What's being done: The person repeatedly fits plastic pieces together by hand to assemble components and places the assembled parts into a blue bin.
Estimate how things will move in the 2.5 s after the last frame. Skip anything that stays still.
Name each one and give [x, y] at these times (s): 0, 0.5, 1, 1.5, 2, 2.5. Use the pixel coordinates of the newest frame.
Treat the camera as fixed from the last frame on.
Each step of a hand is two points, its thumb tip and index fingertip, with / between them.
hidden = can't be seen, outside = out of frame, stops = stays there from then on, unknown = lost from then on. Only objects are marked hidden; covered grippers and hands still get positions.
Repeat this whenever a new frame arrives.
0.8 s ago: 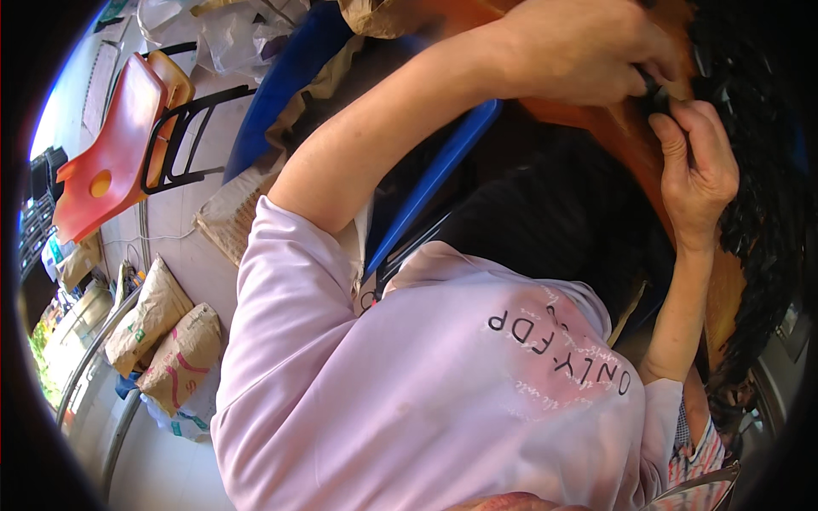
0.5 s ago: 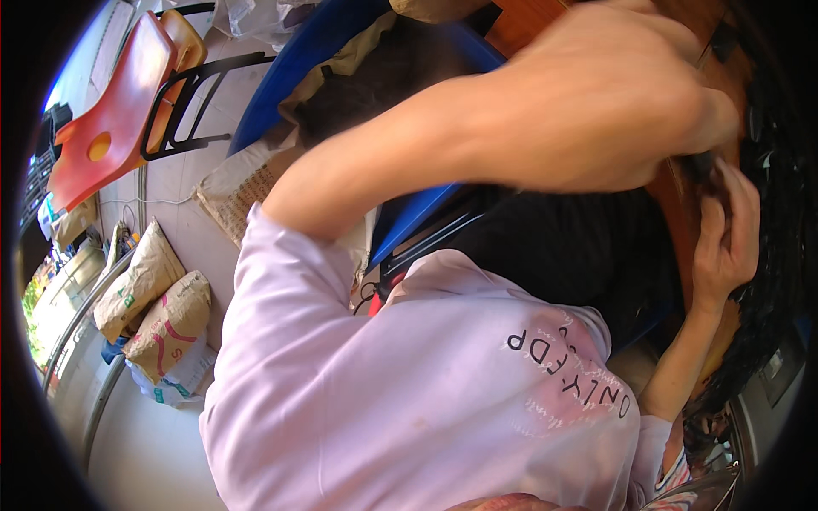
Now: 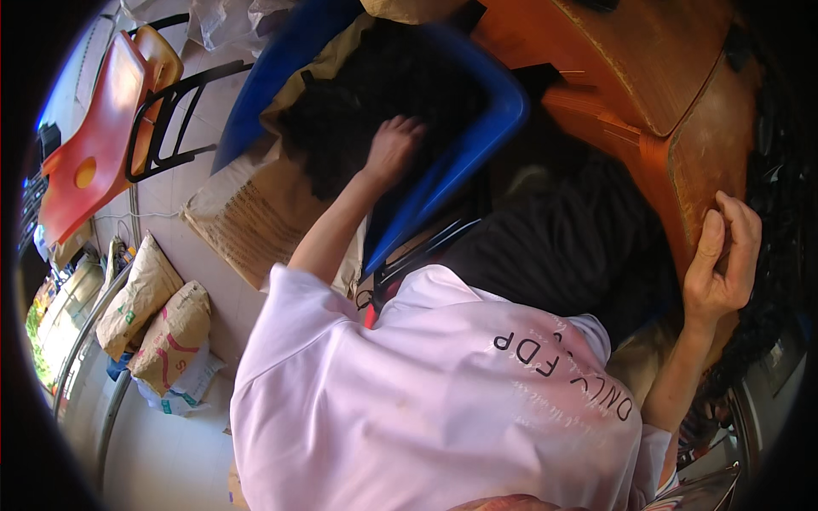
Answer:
left hand: [412, 149]/[423, 126] [442, 126]/[452, 118] [410, 156]/[418, 148] [396, 180]/[404, 168] [440, 153]/[446, 144] [466, 123]/[481, 110]

